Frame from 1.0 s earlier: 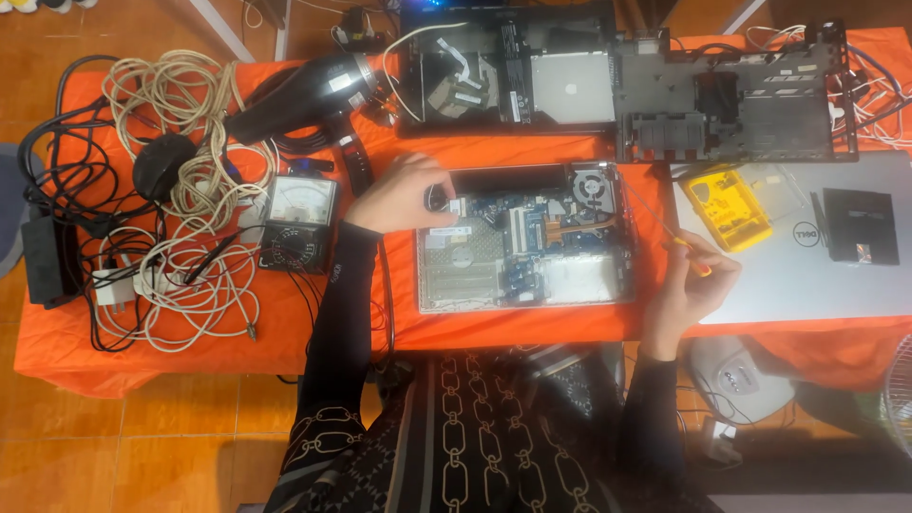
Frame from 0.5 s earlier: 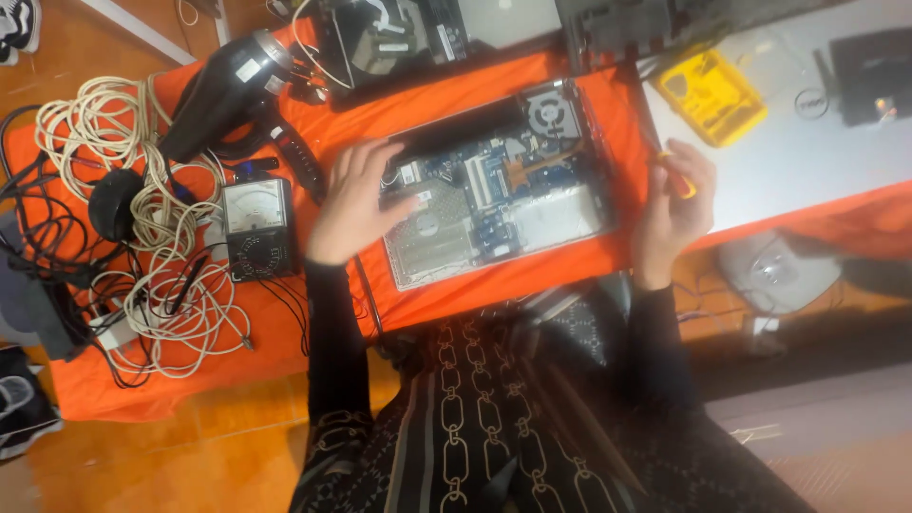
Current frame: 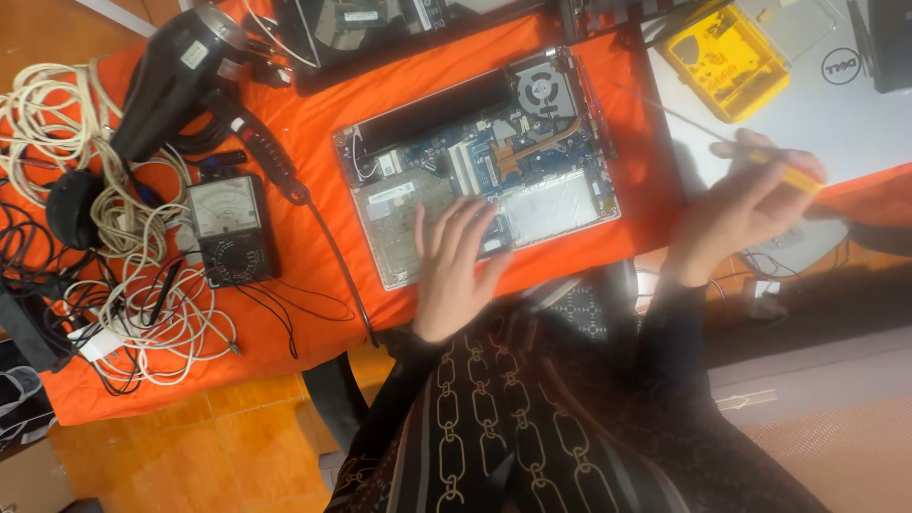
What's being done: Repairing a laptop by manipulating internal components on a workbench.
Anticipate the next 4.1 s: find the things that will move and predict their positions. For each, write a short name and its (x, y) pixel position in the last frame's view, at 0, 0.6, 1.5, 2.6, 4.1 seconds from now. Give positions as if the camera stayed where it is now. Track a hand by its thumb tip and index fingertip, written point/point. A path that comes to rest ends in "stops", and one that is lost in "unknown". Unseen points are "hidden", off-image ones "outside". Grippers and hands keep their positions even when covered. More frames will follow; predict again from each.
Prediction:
yellow-handled screwdriver: (755, 155) (656, 178) hidden (624, 180) (624, 180)
left hand: (509, 251)/(488, 206) (523, 263)/(491, 202) (514, 259)/(490, 213) (495, 151)/(497, 136) (512, 106)/(510, 97)
right hand: (779, 158)/(780, 148) (650, 177)/(650, 166) (543, 148)/(540, 138) (526, 147)/(538, 126) (527, 148)/(547, 128)

